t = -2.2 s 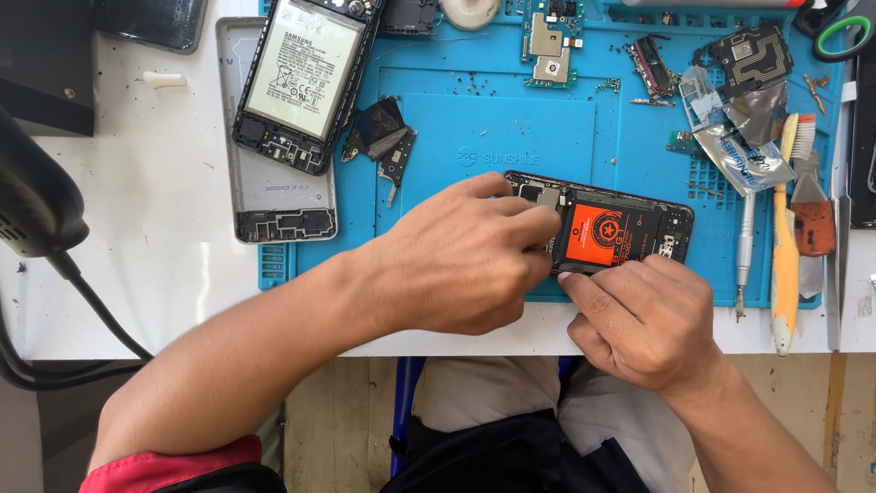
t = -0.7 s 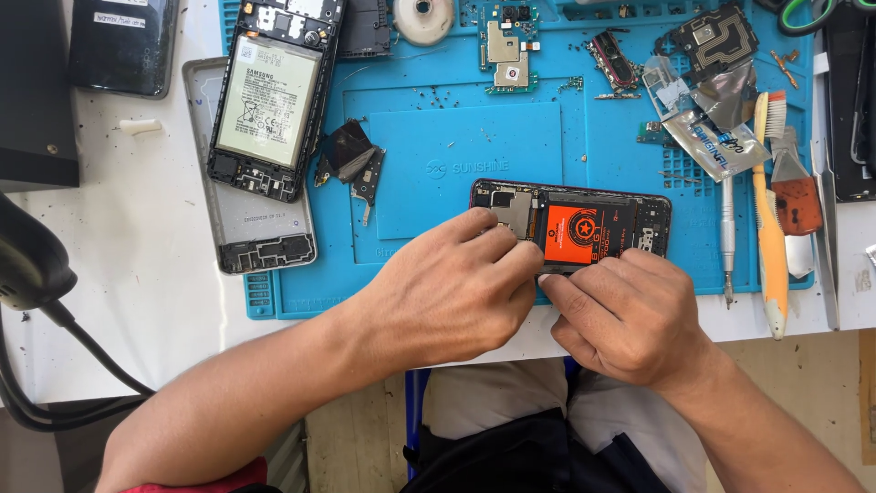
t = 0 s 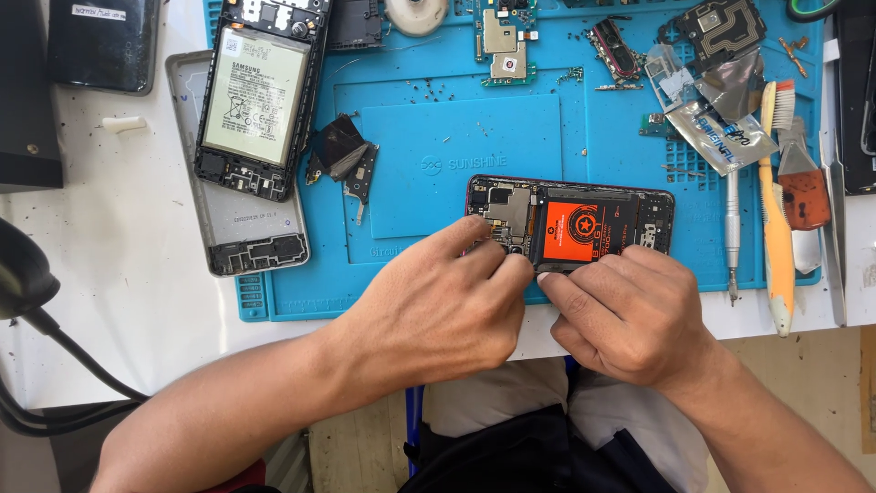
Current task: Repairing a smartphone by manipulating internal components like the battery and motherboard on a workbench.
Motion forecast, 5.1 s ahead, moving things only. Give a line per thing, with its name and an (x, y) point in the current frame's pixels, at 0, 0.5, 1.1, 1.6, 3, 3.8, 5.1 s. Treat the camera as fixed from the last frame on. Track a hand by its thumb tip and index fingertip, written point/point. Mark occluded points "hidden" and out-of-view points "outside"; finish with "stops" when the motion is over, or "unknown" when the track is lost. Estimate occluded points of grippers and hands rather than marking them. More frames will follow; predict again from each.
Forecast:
left hand: (497, 275)/(477, 321) (506, 281)/(481, 317) (519, 289)/(498, 321) (539, 296)/(526, 312) (491, 284)/(492, 291) (496, 268)/(484, 297) (498, 279)/(487, 287)
right hand: (570, 289)/(548, 279) (569, 295)/(552, 279) (562, 311)/(553, 278) (559, 303)/(557, 284) (571, 296)/(555, 279) (572, 292)/(554, 278) (578, 286)/(549, 279)

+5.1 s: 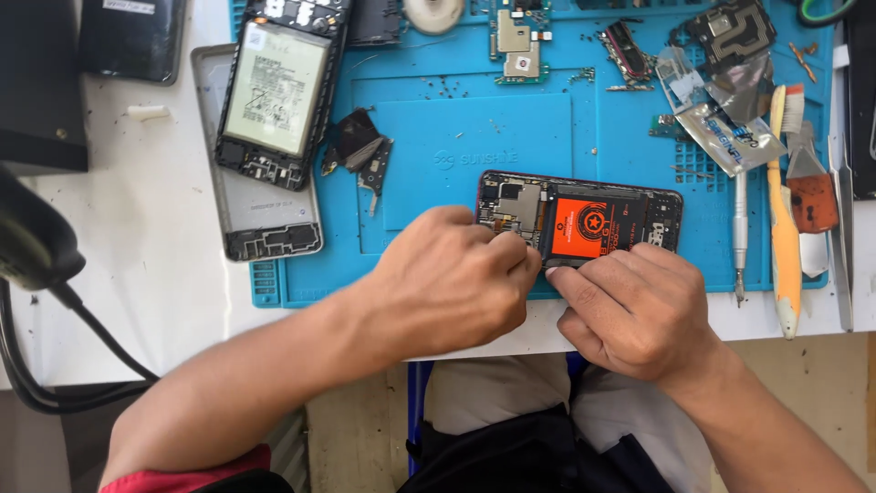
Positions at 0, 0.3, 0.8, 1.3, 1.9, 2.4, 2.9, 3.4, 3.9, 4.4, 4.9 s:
tiny metal phone part: hidden hidden hidden hidden hidden hidden (621, 259) (607, 259) (604, 255) (605, 248) (600, 245)
left hand: (508, 273)/(497, 281) (513, 233)/(527, 185) (524, 256)/(531, 175) (527, 256)/(513, 175) (515, 250)/(516, 183) (508, 244)/(518, 186) (517, 244)/(547, 229) (506, 229)/(531, 222) (476, 194)/(502, 174) (481, 192)/(503, 180) (493, 197)/(518, 183)
right hand: (587, 282)/(558, 274) (587, 285)/(549, 275) (588, 283)/(551, 271) (587, 283)/(551, 273) (585, 281)/(547, 271) (581, 282)/(546, 272) (631, 258)/(650, 243) (620, 255)/(615, 251) (609, 251)/(621, 251) (612, 242)/(618, 242) (608, 246)/(610, 238)

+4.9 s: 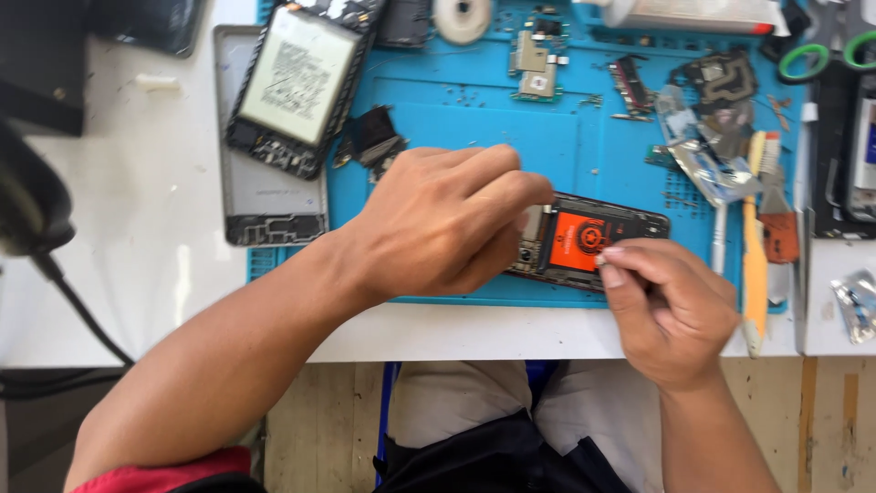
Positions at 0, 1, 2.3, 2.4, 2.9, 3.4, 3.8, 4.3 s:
tiny metal phone part: (601, 260) hidden hidden hidden (565, 280) (560, 281) stops
left hand: (517, 204)/(542, 194) (517, 182)/(533, 170) (544, 160)/(556, 163) (532, 146)/(536, 155) (528, 147)/(536, 146) (529, 153)/(534, 152) (544, 214)/(530, 202) (541, 268)/(530, 256)
right hand: (609, 262)/(610, 255) (610, 270)/(599, 264) (605, 268)/(590, 259) (602, 274)/(591, 263) (578, 282)/(564, 270) (572, 283)/(572, 272) stops

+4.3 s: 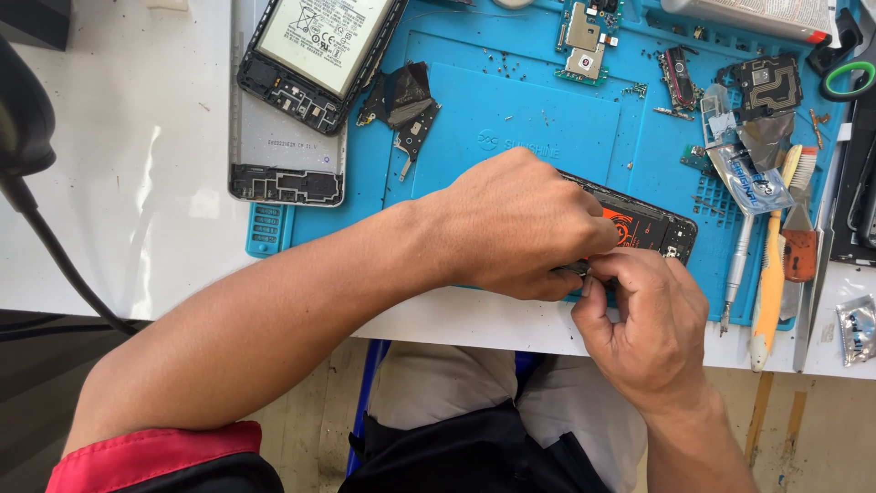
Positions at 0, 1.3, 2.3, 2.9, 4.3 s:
left hand: (568, 263)/(558, 248) (577, 256)/(567, 240) (636, 266)/(629, 268) (639, 272)/(650, 258) (586, 250)/(559, 244)
right hand: (597, 277)/(603, 265) (593, 278)/(592, 266) (651, 275)/(634, 280) (656, 290)/(642, 292) (594, 281)/(596, 271)

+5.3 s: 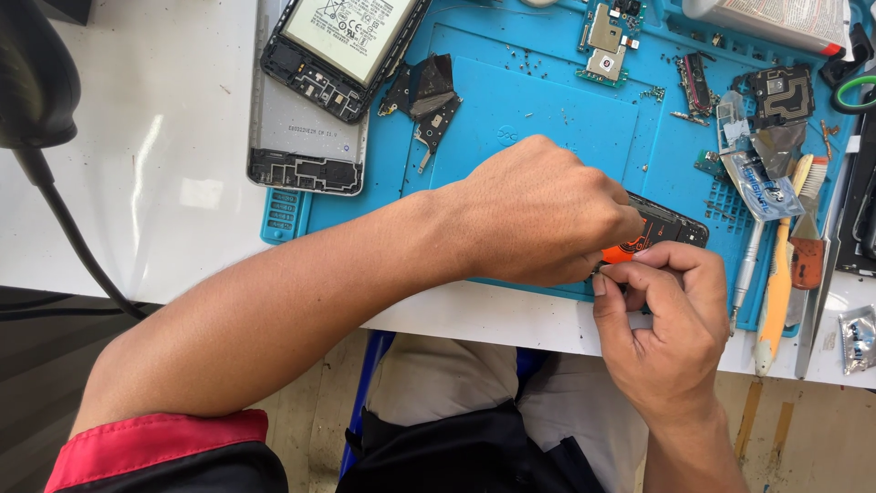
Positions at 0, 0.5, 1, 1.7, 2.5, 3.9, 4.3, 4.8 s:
tiny metal phone part: (597, 271) (597, 272) (612, 280) (621, 281) (622, 281) (620, 281) hidden hidden
left hand: (590, 230)/(577, 237) (598, 231)/(575, 239) (589, 251)/(582, 247) (596, 263)/(578, 237) (592, 269)/(578, 240) (603, 267)/(576, 238) (616, 208)/(586, 205) (607, 189)/(583, 192)
right hand: (607, 274)/(613, 268) (608, 275)/(612, 268) (615, 285)/(620, 269) (633, 288)/(638, 279) (639, 288)/(639, 283) (636, 289)/(636, 284) (627, 289)/(617, 277) (630, 292)/(609, 275)

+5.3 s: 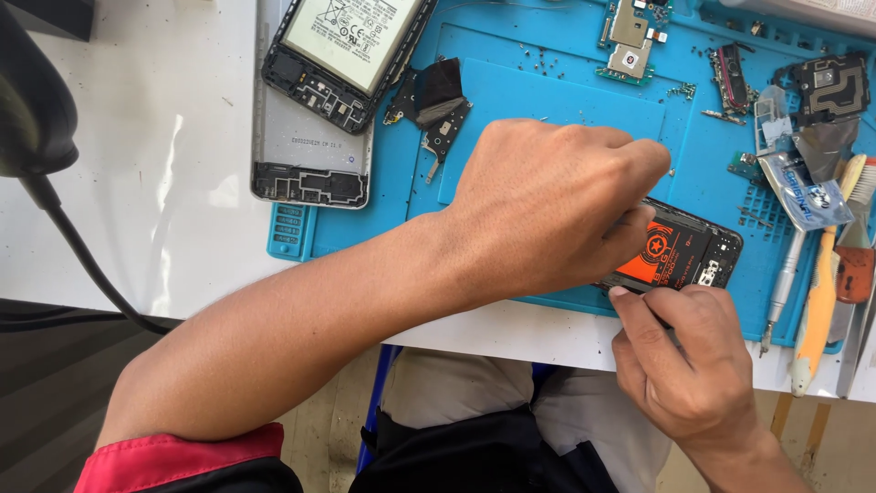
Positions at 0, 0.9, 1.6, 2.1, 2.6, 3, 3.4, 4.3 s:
left hand: (625, 200)/(603, 192) (624, 196)/(597, 201) (596, 228)/(588, 212) (573, 239)/(573, 220) (556, 241)/(557, 217) (563, 249)/(567, 223) (568, 253)/(562, 227) (568, 253)/(559, 229)
right hand: (632, 308)/(618, 292) (632, 324)/(619, 293) (635, 322)/(618, 295) (667, 309)/(651, 288) (715, 300)/(705, 276) (657, 312)/(643, 294) (629, 291)/(642, 284) (620, 279)/(646, 288)

